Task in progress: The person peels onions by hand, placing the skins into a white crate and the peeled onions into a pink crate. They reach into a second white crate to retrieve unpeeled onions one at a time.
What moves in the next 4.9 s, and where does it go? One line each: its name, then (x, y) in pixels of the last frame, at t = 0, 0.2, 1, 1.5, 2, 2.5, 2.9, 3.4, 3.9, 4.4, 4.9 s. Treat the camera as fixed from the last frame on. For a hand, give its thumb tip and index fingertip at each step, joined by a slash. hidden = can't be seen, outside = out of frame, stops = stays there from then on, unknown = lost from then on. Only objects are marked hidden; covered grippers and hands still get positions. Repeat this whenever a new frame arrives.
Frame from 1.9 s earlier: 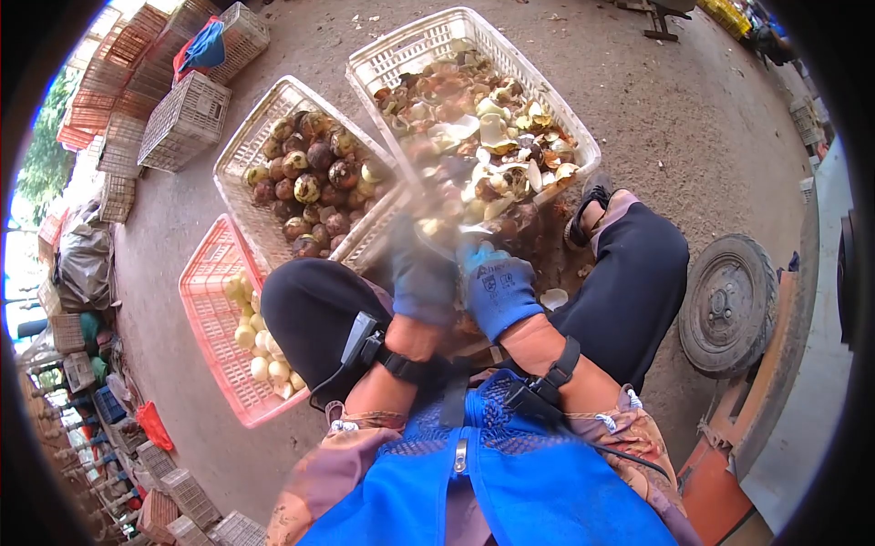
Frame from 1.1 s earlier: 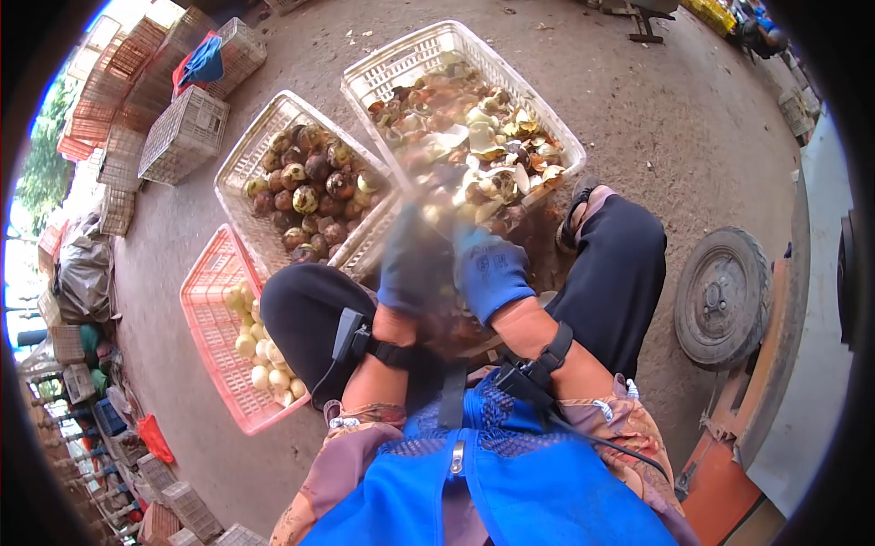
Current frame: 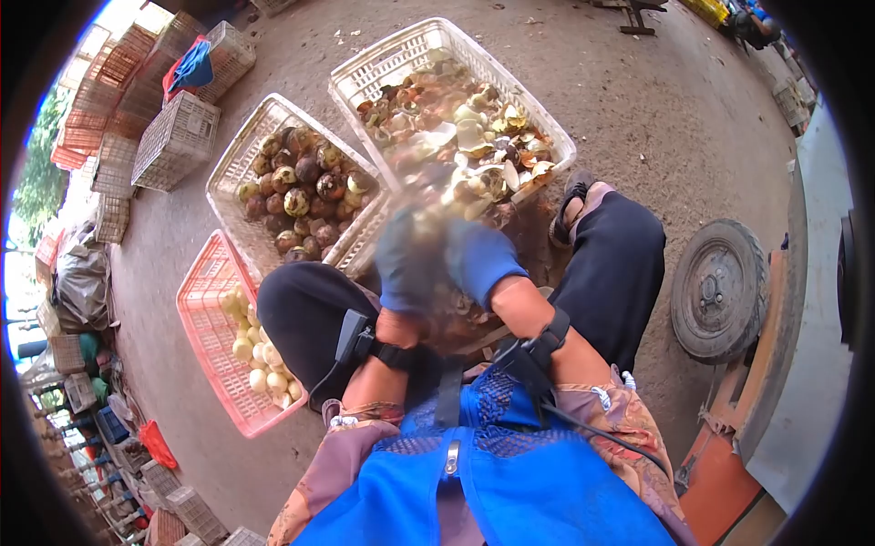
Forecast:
pale yellow onion: (429, 222) (425, 222) (428, 223) (438, 220) (428, 199) (442, 199) (442, 206) (408, 201) (408, 207) (419, 211) (435, 209)
small curved knife: hidden hidden hidden hidden (478, 163) (479, 170) (478, 175) (457, 207) (440, 234) (449, 233) (457, 232)
left hand: (427, 220)/(424, 211) (417, 217)/(425, 209) (407, 213)/(422, 211) (428, 220)/(430, 216) (449, 218)/(440, 191) (454, 222)/(447, 193) (440, 245)/(443, 229) (430, 216)/(425, 199) (427, 209)/(420, 201) (438, 219)/(429, 207) (439, 205)/(443, 201)
right hand: (450, 247)/(451, 234) (448, 244)/(451, 232) (448, 247)/(454, 236) (470, 236)/(469, 223) (482, 197)/(494, 186) (473, 217)/(465, 195) (463, 232)/(459, 197) (449, 249)/(441, 204) (460, 256)/(450, 234) (468, 260)/(461, 241) (481, 245)/(478, 233)

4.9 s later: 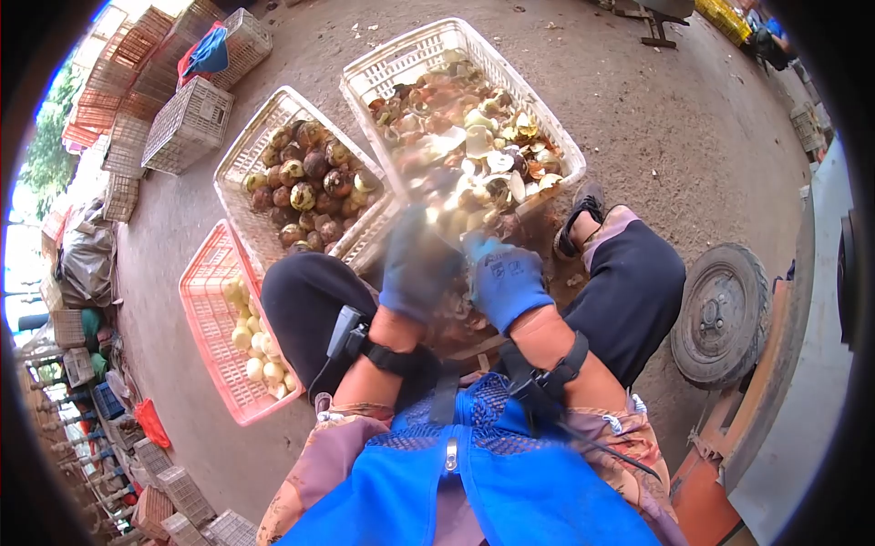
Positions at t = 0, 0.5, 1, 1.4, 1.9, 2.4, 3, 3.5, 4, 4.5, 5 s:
pale yellow onion: (435, 220) (436, 223) (449, 220) (449, 224) (453, 223) (458, 209) (455, 210) (458, 199) (450, 206) (447, 205) (455, 203)
small curved knife: (457, 243) hidden hidden hidden hidden hidden hidden (513, 183) (516, 179) (519, 175) (511, 187)
left hand: (439, 217)/(444, 212) (417, 209)/(439, 206) (452, 218)/(447, 209) (438, 202)/(452, 196) (440, 207)/(445, 200) (465, 225)/(461, 213) (447, 222)/(444, 211) (470, 224)/(464, 202) (418, 203)/(441, 210) (463, 229)/(459, 201) (464, 241)/(456, 196)
right hand: (479, 258)/(478, 245) (466, 258)/(470, 244) (466, 253)/(466, 240) (475, 245)/(472, 201) (464, 225)/(453, 222) (474, 237)/(477, 212) (481, 243)/(473, 214) (478, 216)/(473, 211) (477, 242)/(478, 230) (486, 206)/(484, 197) (471, 238)/(474, 207)

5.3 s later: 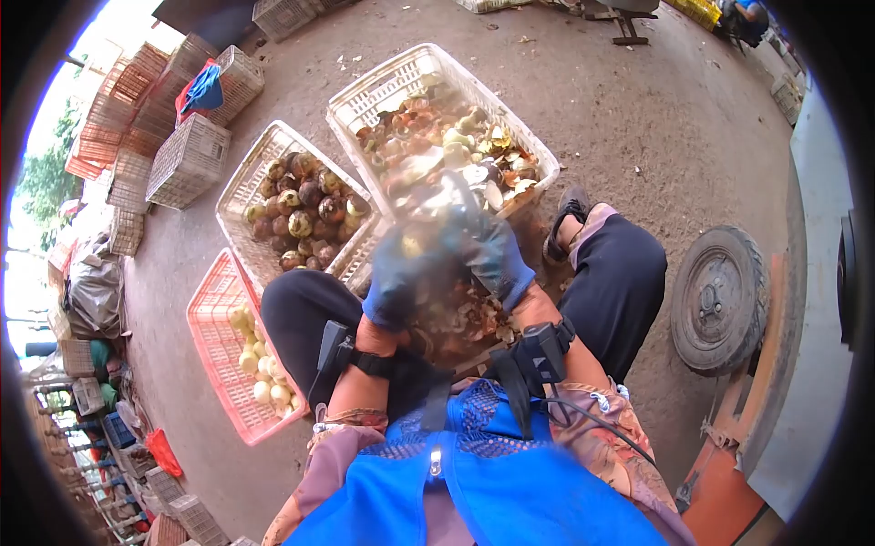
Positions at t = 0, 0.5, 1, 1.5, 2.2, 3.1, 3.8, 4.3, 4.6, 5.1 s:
pale yellow onion: (417, 239) (417, 221) (411, 245) (414, 257) (430, 258) (451, 202) (432, 212) (393, 246) (412, 245) (391, 252)
small curved knife: (463, 195) (478, 197) (450, 235) hidden hidden (501, 194) (479, 188) (461, 205) (455, 216) (440, 238)
left hand: (437, 253)/(429, 225) (430, 246)/(432, 216) (424, 264)/(423, 233) (417, 280)/(429, 251) (441, 284)/(451, 268) (455, 214)/(451, 202) (445, 236)/(434, 198) (414, 275)/(394, 221) (427, 276)/(405, 229) (410, 278)/(394, 235)
right hand: (448, 242)/(445, 226) (464, 224)/(459, 207) (442, 258)/(440, 226) (450, 268)/(438, 246) (428, 273)/(433, 233) (474, 205)/(465, 200) (452, 237)/(451, 176) (435, 256)/(432, 215) (418, 268)/(425, 211) (452, 254)/(442, 236)

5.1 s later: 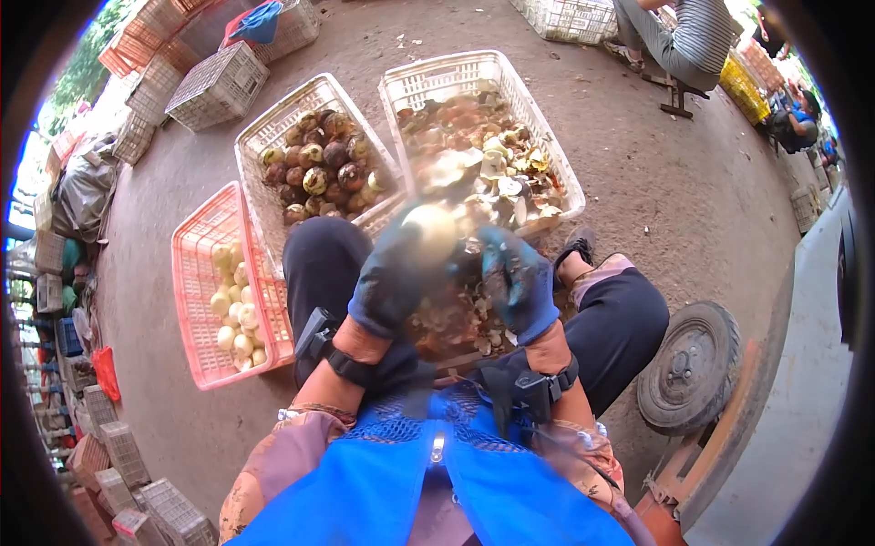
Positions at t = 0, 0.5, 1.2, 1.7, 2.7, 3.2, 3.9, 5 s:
pale yellow onion: (429, 231) (430, 242) (431, 242) (425, 239) (431, 238) (432, 256) (428, 242) (433, 241)
small curved knife: (481, 232) (449, 257) (459, 261) (458, 247) (455, 243) (467, 248) (454, 266) (461, 266)
left hand: (441, 261)/(435, 216) (439, 268)/(438, 236) (436, 263)/(430, 230) (428, 257)/(428, 225) (443, 261)/(439, 228) (443, 267)/(439, 239) (451, 262)/(443, 237) (439, 259)/(433, 225)
right hand: (488, 251)/(483, 231) (464, 275)/(464, 249) (469, 262)/(464, 242) (471, 256)/(471, 240) (463, 262)/(458, 231) (482, 254)/(483, 242) (469, 274)/(455, 245) (470, 271)/(460, 243)

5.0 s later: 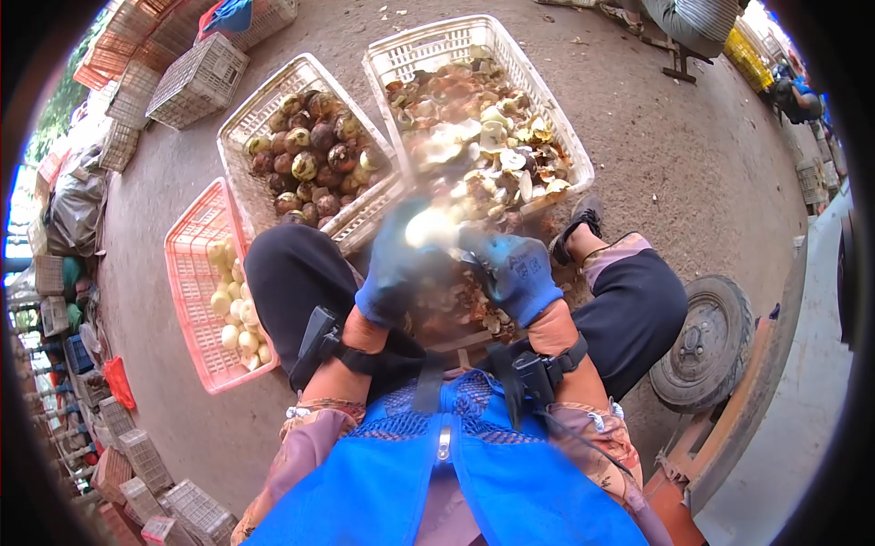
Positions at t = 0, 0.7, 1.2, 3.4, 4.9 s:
small curved knife: (465, 255) (462, 257) (511, 208) (485, 294) (455, 257)
left hand: (441, 251)/(432, 212) (452, 250)/(408, 185) (473, 264)/(408, 181) (200, 228)/(215, 218) (245, 150)/(268, 138)
right hand: (475, 260)/(463, 230) (475, 255)/(464, 234) (490, 237)/(483, 214) (473, 319)/(472, 297) (453, 278)/(454, 260)

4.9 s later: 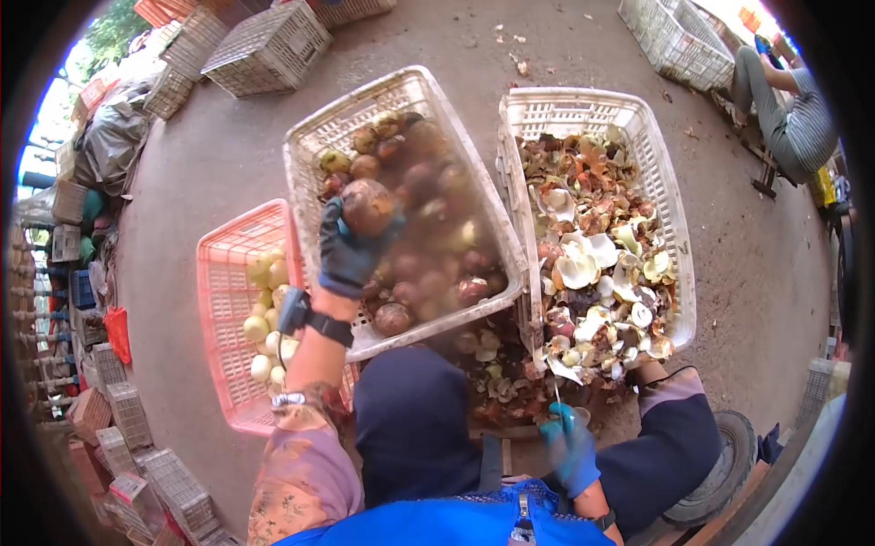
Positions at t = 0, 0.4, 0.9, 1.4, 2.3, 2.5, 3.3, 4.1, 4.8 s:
small curved knife: (559, 404) (563, 463) (548, 473) (552, 440) (562, 433) hidden hidden (663, 381) (621, 405)
brown-skinned onion: (366, 207) (423, 388) (538, 455) (547, 454) (547, 427) (570, 450) (588, 418) (634, 403) (615, 401)
left hand: (334, 203)/(366, 189) (360, 362)/(465, 352) (562, 464)/(568, 436) (543, 432)/(575, 435) (562, 430)/(560, 401) (574, 452)/(579, 439) (590, 438)/(595, 413) (619, 430)/(644, 388) (608, 411)/(610, 377)
right hand: (553, 427)/(556, 406) (566, 491)/(573, 474) (561, 487)/(566, 471) (569, 453)/(569, 442) (558, 449)/(564, 431) (566, 440)/(567, 424) (584, 422)/(601, 401) (619, 402)/(625, 391) (611, 445)/(621, 430)

